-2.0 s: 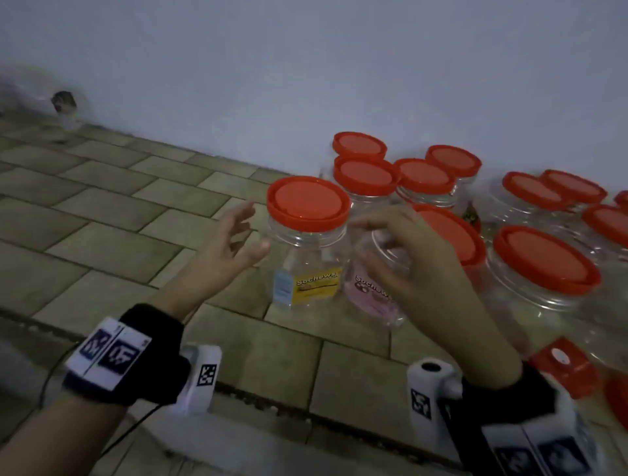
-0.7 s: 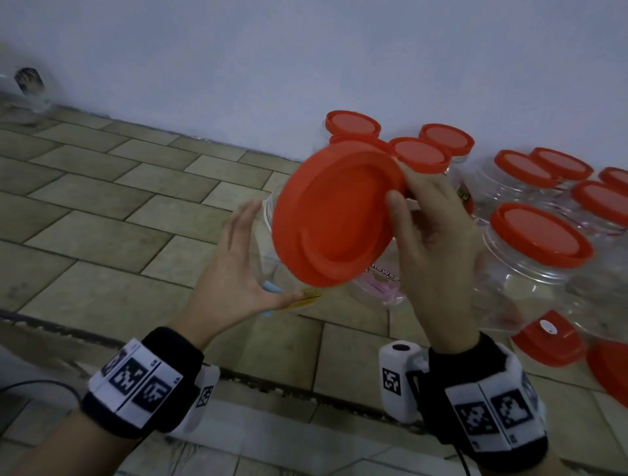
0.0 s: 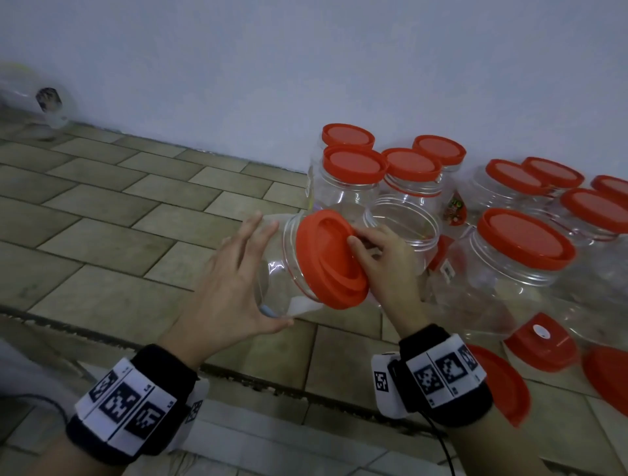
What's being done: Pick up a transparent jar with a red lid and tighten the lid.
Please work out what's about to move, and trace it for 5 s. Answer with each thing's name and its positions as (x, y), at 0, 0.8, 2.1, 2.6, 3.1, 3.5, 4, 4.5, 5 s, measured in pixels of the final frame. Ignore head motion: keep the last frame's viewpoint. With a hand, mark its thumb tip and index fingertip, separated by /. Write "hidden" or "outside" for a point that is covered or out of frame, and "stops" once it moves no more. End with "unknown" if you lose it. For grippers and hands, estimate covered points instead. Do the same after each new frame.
clear jar with yellow and blue label: (277, 267) (274, 274) (263, 293) (260, 299) (266, 316) (265, 311) (296, 314) (328, 305) (290, 291)
red plastic lid: (331, 258) (325, 262) (347, 290) (341, 296) (345, 309) (346, 308) (374, 311) (400, 298) (364, 280)
left hand: (296, 327)/(274, 221) (293, 339)/(276, 224) (295, 356)/(304, 240) (292, 363)/(306, 250) (299, 375)/(309, 258) (296, 372)/(310, 257) (315, 376)/(334, 260) (345, 365)/(355, 254) (319, 345)/(316, 244)
right hand: (349, 235)/(345, 221) (347, 237)/(344, 221) (329, 347)/(332, 224) (325, 328)/(335, 222) (347, 276)/(337, 252) (330, 312)/(336, 237) (361, 311)/(358, 239) (400, 291)/(387, 226) (362, 342)/(367, 212)

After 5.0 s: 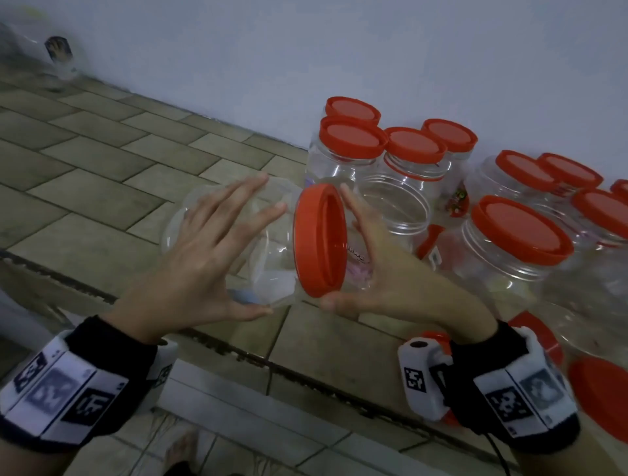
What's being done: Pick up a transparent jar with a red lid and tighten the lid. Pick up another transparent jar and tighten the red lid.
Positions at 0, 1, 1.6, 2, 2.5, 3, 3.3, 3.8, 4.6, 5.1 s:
clear jar with yellow and blue label: (238, 241) (175, 155) (185, 122) (196, 114) (238, 112) (256, 127) stops
red plastic lid: (320, 239) (208, 151) (205, 93) (205, 59) (243, 66) (263, 86) stops
clear jar with pink label: (391, 224) (391, 224) (391, 224) (391, 224) (391, 224) (391, 224) (391, 224) (391, 224) (372, 231) (366, 227)
red plastic lid: (440, 343) (440, 343) (440, 343) (440, 343) (440, 343) (440, 343) (440, 343) (440, 343) (448, 380) (451, 390)
left hand: (277, 310)/(284, 204) (172, 199)/(198, 128) (182, 144)/(176, 78) (190, 104)/(171, 56) (237, 95)/(220, 73) (251, 113)/(239, 94) (250, 123)/(237, 94) (261, 162)/(271, 129) (365, 261)/(342, 189) (367, 256)/(354, 198)
right hand: (315, 308)/(344, 177) (184, 190)/(220, 99) (212, 154)/(243, 121) (225, 202)/(231, 195) (221, 221)/(230, 218) (222, 222)/(229, 217) (221, 223)/(228, 218) (233, 216)/(244, 210) (475, 362)/(476, 354) (489, 370)/(488, 369)

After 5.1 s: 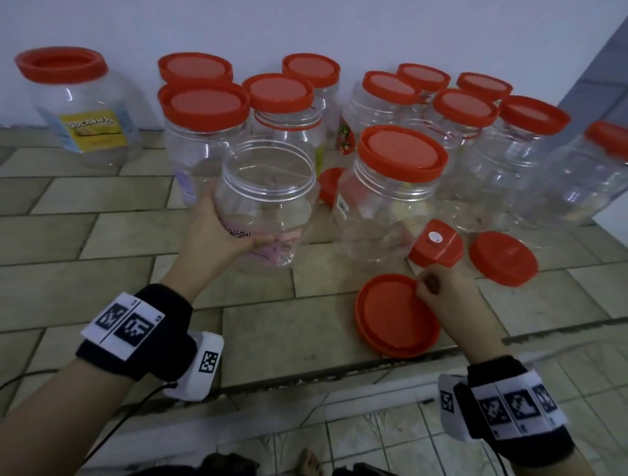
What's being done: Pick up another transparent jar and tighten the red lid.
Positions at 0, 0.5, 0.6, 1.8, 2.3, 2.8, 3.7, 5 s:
clear jar with pink label: (265, 204) (218, 217) (211, 220) (190, 239) (185, 243) (169, 244) (149, 232) (135, 218)
red plastic lid: (396, 315) (325, 237) (302, 196) (224, 211) (246, 233) (236, 237) (233, 229) (224, 217)
left hand: (278, 238)/(238, 178) (212, 273)/(178, 178) (199, 279)/(170, 177) (191, 288)/(170, 180) (192, 300)/(183, 197) (179, 298)/(170, 187) (181, 293)/(146, 187) (177, 278)/(137, 175)
right hand: (419, 285)/(417, 284) (370, 235)/(382, 186) (320, 234)/(334, 174) (228, 274)/(223, 186) (221, 274)/(255, 168) (234, 302)/(213, 173) (223, 311)/(236, 156) (206, 293)/(228, 141)

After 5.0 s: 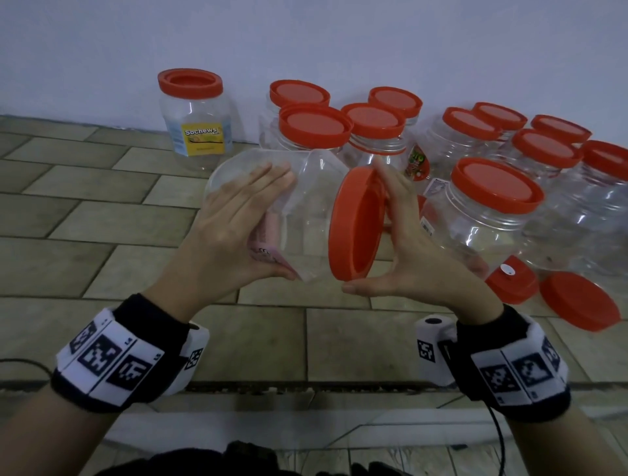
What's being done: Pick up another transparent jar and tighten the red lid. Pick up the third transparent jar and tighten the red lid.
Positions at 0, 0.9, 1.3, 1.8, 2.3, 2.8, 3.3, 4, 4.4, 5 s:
clear jar with pink label: (275, 216) (243, 224) (161, 177) (139, 147) (160, 163) (166, 164) stops
red plastic lid: (356, 224) (313, 222) (195, 130) (142, 81) (162, 111) (156, 107) stops
clear jar with yellow and purple label: (309, 155) (309, 155) (309, 155) (309, 155) (309, 155) (309, 155) (297, 176) (300, 181) (285, 185) (277, 211)
red plastic lid: (315, 125) (315, 125) (315, 125) (315, 125) (315, 125) (315, 125) (311, 124) (321, 128) (346, 128) (332, 198)
left hand: (304, 272)/(287, 180) (264, 280)/(248, 184) (176, 204)/(121, 133) (141, 149)/(107, 124) (170, 162)/(135, 144) (175, 147)/(137, 100) (289, 168)/(265, 117) (299, 187)/(287, 121) (283, 214)/(265, 131) (280, 261)/(272, 164)
right hand: (339, 288)/(371, 160) (287, 231)/(323, 154) (241, 205)/(246, 184) (213, 242)/(214, 241) (219, 246)/(220, 245) (235, 222)/(234, 220) (316, 143)/(314, 124) (332, 145)/(330, 127) (382, 122)/(393, 90) (359, 178)/(352, 175)

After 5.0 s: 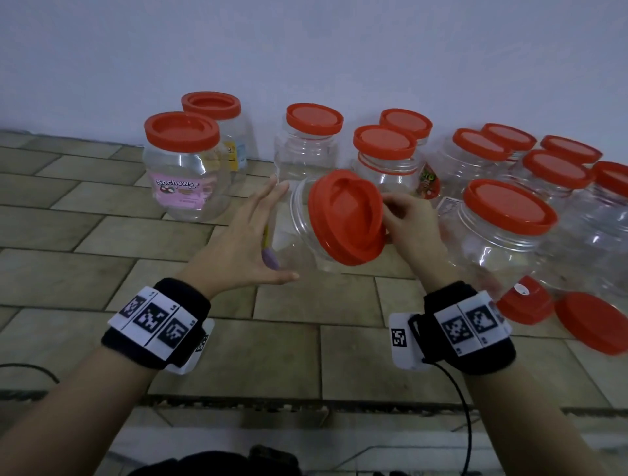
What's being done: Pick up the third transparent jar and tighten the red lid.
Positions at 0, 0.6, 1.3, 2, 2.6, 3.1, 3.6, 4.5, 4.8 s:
clear jar with yellow and purple label: (296, 231) (292, 242) (300, 252) (293, 247) (290, 241) (286, 241) (278, 238) (270, 240) (272, 249)
red plastic lid: (346, 217) (341, 226) (323, 196) (332, 207) (328, 207) (337, 219) (330, 216) (349, 240) (347, 249)
left hand: (297, 278)/(291, 186) (306, 287)/(296, 187) (307, 264)/(278, 176) (317, 276)/(285, 183) (312, 278)/(277, 181) (311, 287)/(289, 188) (311, 282)/(282, 188) (309, 297)/(310, 213) (311, 310)/(309, 213)
right hand: (373, 198)/(366, 195) (360, 199)/(358, 195) (351, 216)/(348, 207) (331, 234)/(332, 212) (341, 252)/(340, 221) (329, 260)/(334, 228) (341, 264)/(339, 233) (329, 295)/(363, 180) (336, 306)/(350, 183)

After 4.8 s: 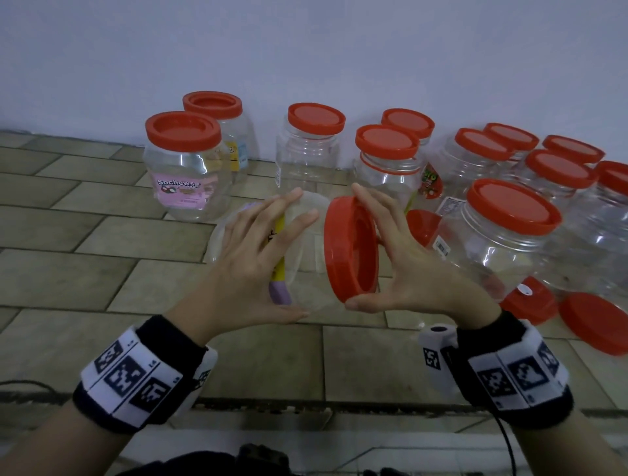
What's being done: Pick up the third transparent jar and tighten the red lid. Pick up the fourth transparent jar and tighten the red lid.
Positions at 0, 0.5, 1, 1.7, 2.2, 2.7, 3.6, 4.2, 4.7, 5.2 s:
clear jar with yellow and purple label: (275, 249) (267, 246) (149, 226) (144, 228) (149, 227) stops
red plastic lid: (351, 249) (317, 221) (139, 151) (136, 170) stops
clear jar with small white label: (308, 161) (308, 161) (308, 161) (308, 161) (308, 161) (308, 161) (308, 157) (306, 164) (300, 187) (298, 224)
red plastic lid: (316, 118) (316, 118) (316, 118) (316, 118) (316, 118) (316, 118) (315, 118) (310, 118) (335, 133) (372, 182)
left hand: (315, 311)/(313, 213) (299, 291)/(270, 194) (160, 220)/(90, 154) (150, 234)/(97, 176) (134, 195)/(92, 135) (268, 183)/(269, 149) (311, 163)/(271, 129) (311, 169)/(273, 141) (313, 218)/(270, 149) (299, 271)/(266, 181)
right hand: (340, 307)/(354, 183) (310, 242)/(340, 167) (251, 236)/(255, 203) (240, 256)/(238, 237) (245, 255)/(243, 240) (307, 195)/(305, 187) (295, 115)/(312, 102) (288, 125)/(308, 110) (328, 140)/(330, 126) (386, 181)/(396, 180)

